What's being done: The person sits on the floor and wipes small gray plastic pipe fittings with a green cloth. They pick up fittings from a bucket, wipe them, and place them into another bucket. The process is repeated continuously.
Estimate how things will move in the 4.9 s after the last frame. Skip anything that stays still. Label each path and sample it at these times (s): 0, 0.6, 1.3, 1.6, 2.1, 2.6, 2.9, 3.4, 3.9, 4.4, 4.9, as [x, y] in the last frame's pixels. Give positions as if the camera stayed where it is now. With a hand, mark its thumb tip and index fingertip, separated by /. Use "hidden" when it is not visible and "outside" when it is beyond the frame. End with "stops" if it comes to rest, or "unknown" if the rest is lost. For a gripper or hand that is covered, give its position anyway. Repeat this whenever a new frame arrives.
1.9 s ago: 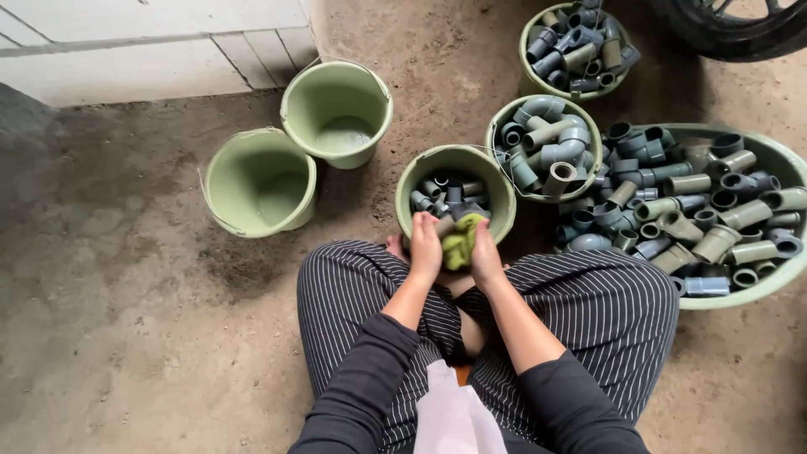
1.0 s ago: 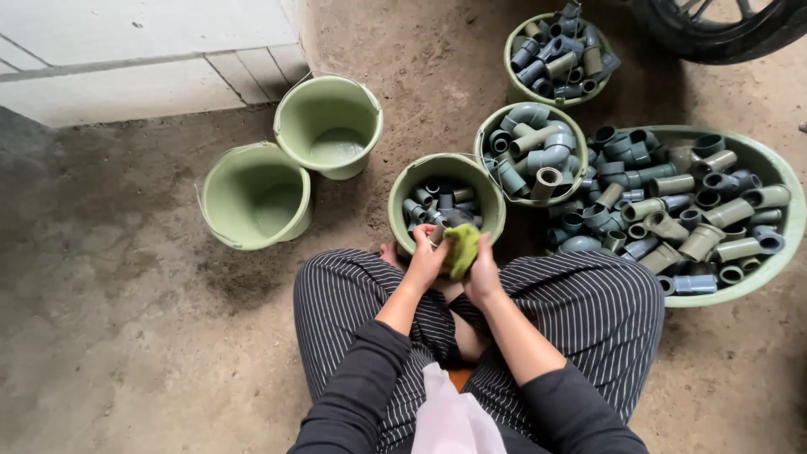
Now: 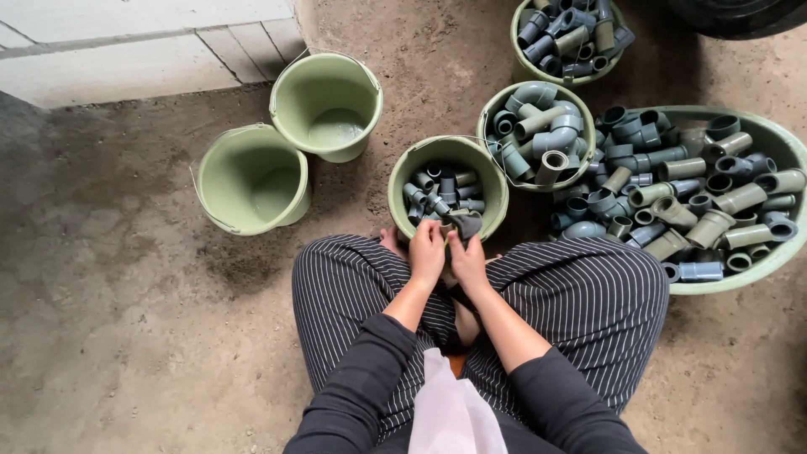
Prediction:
beige-gray pipe fitting: [448, 232] [449, 226] [451, 220] [452, 221] [456, 222] [351, 91] [357, 142] stops
green plastic bucket: [327, 106] [327, 106] [327, 106] [327, 106] [327, 106] [327, 106] [336, 103] [370, 123] stops
green plastic bucket: [252, 179] [252, 179] [252, 179] [252, 179] [252, 179] [252, 179] [252, 179] [252, 179] [288, 200] stops
left hand: [438, 223]/[441, 228] [440, 217]/[441, 200] [436, 212]/[452, 214] [444, 221]/[456, 212] [445, 214]/[449, 210] [374, 127]/[335, 106] [366, 164]/[362, 152] [328, 171]/[322, 165] [385, 198]/[363, 195] [435, 193]/[434, 191] [447, 200]/[452, 185]
right hand: [454, 232]/[458, 224] [458, 224]/[452, 223] [488, 211]/[479, 214] [450, 223]/[460, 220] [465, 209]/[468, 214] [471, 206]/[470, 216] [467, 205]/[466, 218] [466, 206]/[467, 215] [468, 207]/[468, 215] [474, 208]/[470, 215] [456, 219]/[445, 216]

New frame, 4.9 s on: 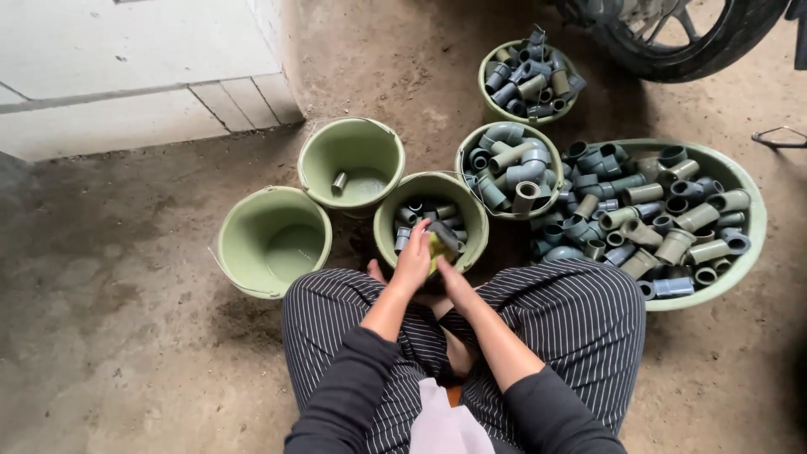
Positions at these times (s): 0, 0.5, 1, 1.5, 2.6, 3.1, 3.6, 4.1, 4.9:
green and gray cloth: [441, 243] [439, 259] [442, 260] [441, 261] [456, 318] [474, 312] [457, 323] [458, 280] [443, 255]
small gray pipe fitting: hidden [417, 250] [417, 241] [419, 240] [431, 299] [440, 289] [415, 293] [421, 263] [416, 249]
left hand: [424, 233]/[429, 219] [406, 238]/[423, 252] [415, 247]/[418, 259] [416, 244]/[420, 257] [430, 313]/[423, 296] [440, 323]/[426, 294] [408, 311]/[409, 294] [420, 272]/[415, 262] [422, 250]/[413, 240]
right hand: [434, 251]/[425, 249] [423, 263]/[438, 269] [427, 260]/[434, 268] [421, 270]/[438, 279] [456, 305]/[453, 302] [466, 307]/[470, 295] [428, 332]/[438, 321] [428, 286]/[438, 282] [426, 269]/[436, 255]

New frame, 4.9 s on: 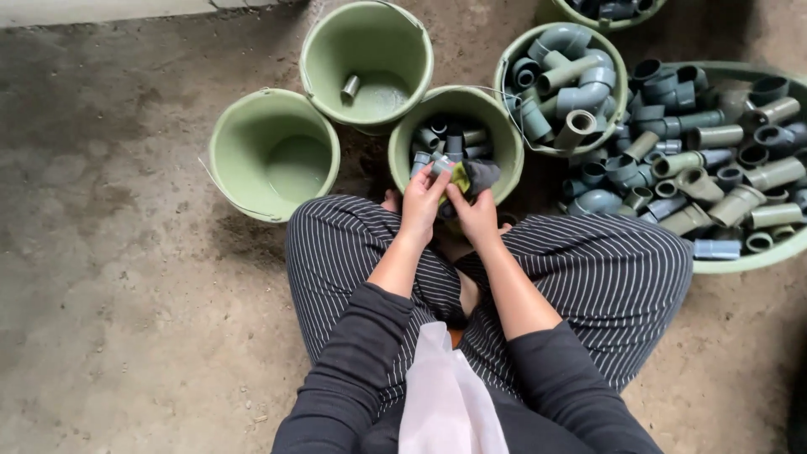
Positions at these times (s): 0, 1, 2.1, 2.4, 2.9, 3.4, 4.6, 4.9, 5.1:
green and gray cloth: [472, 178] [474, 186] [479, 196] [476, 198] [476, 197] [507, 185] [479, 182] stops
small gray pipe fitting: [443, 168] [450, 170] [381, 74] stops
small gray pipe fitting: hidden hidden hidden hidden hidden [454, 157] [447, 176] [455, 180] [453, 185]
left hand: [450, 169]/[441, 157] [460, 188]/[461, 168] [451, 169]/[467, 157] [444, 164]/[444, 164] [452, 170]/[455, 166] [454, 152]/[450, 148] [448, 174]/[457, 182] [455, 170]/[457, 181] [445, 164]/[450, 179]
right hand: [451, 191]/[463, 177] [466, 183]/[468, 184] [495, 171]/[483, 178] [491, 174]/[482, 179] [492, 176]/[479, 181] [512, 178]/[515, 172] [449, 185]/[466, 179] [476, 177]/[474, 183] [487, 177]/[478, 182]

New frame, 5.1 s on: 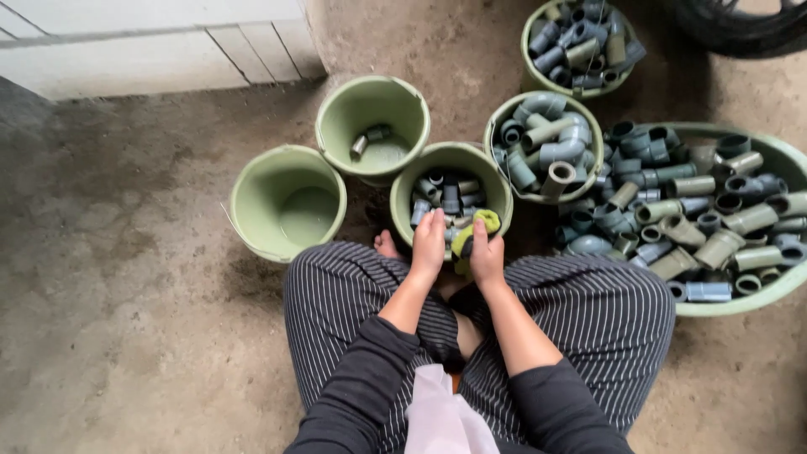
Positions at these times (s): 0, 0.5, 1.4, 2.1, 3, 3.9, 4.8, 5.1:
green and gray cloth: [473, 232] [461, 236] [492, 234] [483, 232] [477, 231] [485, 239] [479, 250] [482, 242]
small gray pipe fitting: [448, 231] [439, 230] [467, 229] [456, 227] [456, 230] [427, 208] [375, 148] [375, 148]
left hand: [439, 211]/[445, 225] [423, 204]/[437, 224] [474, 229]/[475, 214] [464, 225]/[463, 221] [452, 223]/[453, 232] [407, 189]/[420, 204] [441, 228]/[432, 223] [442, 239]/[432, 231]
right hand: [479, 223]/[471, 227] [451, 230]/[458, 249] [485, 219]/[487, 224] [482, 218]/[479, 230] [471, 227]/[477, 252] [491, 220]/[497, 225] [510, 222]/[495, 233] [491, 225]/[495, 225]

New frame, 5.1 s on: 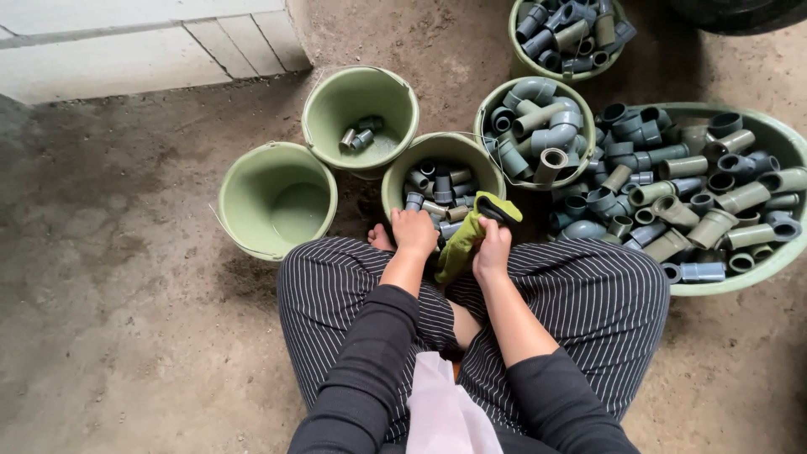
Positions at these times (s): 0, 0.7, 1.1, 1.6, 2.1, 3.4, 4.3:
green and gray cloth: [474, 233] [465, 223] [461, 230] [458, 244] [462, 247] [481, 237] [457, 246]
small gray pipe fitting: [431, 224] [443, 231] hidden hidden hidden [467, 221] [448, 226]
left hand: [434, 231]/[424, 224] [450, 231]/[452, 208] [457, 224]/[463, 230] [451, 224]/[450, 246] [459, 222]/[447, 234] [469, 224]/[462, 207] [446, 216]/[445, 238]
right hand: [483, 215]/[486, 216] [469, 225]/[489, 214] [458, 219]/[462, 204] [447, 236]/[456, 227] [473, 213]/[465, 224] [520, 202]/[489, 210] [450, 230]/[448, 221]

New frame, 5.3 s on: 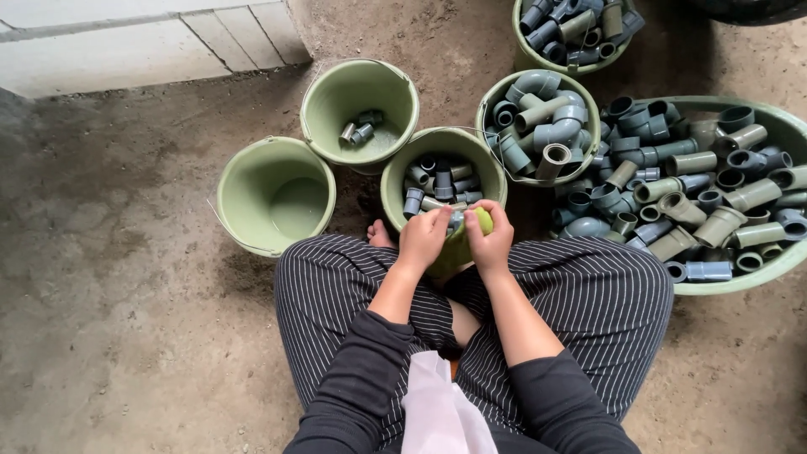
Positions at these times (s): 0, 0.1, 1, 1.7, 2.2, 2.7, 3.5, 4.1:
left hand: [450, 207]/[449, 225] [450, 207]/[451, 222] [452, 214]/[450, 226] [470, 231]/[461, 216] [465, 222]/[461, 210] [463, 222]/[462, 213] [460, 219]/[452, 215] [458, 218]/[448, 227]
right hand: [466, 210]/[472, 205] [462, 214]/[471, 207] [467, 209]/[468, 210] [483, 206]/[478, 212] [485, 205]/[479, 210] [484, 206]/[479, 211] [480, 210]/[478, 213] [467, 214]/[469, 214]

